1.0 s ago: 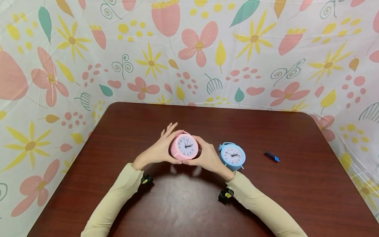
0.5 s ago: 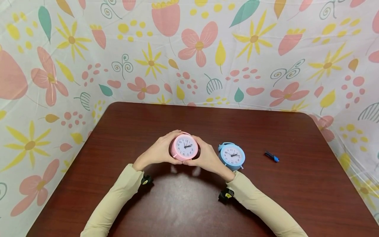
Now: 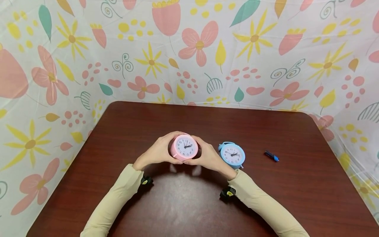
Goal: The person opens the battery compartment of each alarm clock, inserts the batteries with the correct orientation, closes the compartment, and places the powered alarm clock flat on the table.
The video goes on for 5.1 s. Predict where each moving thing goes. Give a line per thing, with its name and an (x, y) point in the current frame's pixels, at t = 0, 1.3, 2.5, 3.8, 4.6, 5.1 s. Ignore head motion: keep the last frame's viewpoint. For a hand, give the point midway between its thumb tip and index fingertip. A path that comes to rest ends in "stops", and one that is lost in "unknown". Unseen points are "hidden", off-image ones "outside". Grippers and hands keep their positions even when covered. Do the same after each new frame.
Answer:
pink alarm clock: (185, 147) (185, 147) (185, 152) (184, 154) stops
left hand: (190, 149) (190, 149) (191, 153) (189, 157) stops

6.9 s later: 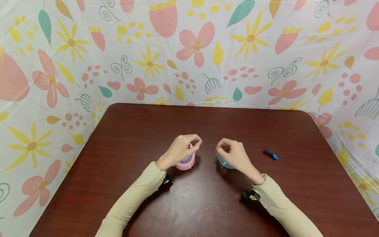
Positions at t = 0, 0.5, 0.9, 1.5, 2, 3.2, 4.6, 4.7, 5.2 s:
blue alarm clock: (226, 159) (226, 159) (226, 159) (226, 159) (234, 154) stops
left hand: (206, 143) (215, 146) (221, 147) (231, 154) (234, 155) (235, 153) stops
right hand: (224, 149) (234, 150) (237, 147) (238, 147) (239, 153) (237, 154) (237, 150) stops

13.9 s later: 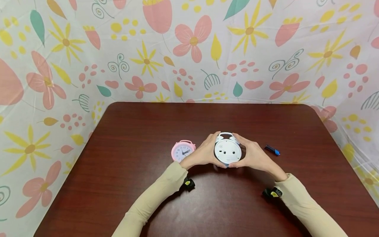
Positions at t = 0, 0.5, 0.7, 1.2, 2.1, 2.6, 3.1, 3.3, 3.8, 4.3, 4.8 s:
right hand: (237, 149) (237, 149) (236, 150) (235, 150) (234, 152) (234, 152) (236, 151) (237, 145) (236, 149) (231, 158) (232, 160)

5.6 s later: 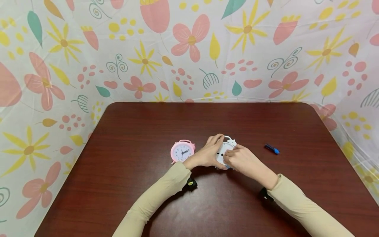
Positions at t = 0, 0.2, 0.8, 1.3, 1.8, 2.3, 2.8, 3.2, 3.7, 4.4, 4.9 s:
white battery cover: (221, 159) (221, 158) (221, 159) (221, 157) (222, 155) (231, 145) (240, 142) (245, 141) (246, 146) stops
right hand: (235, 160) (234, 161) (234, 160) (234, 160) (237, 158) (242, 150) (252, 143) (256, 144) (258, 149) (258, 151) (257, 152)

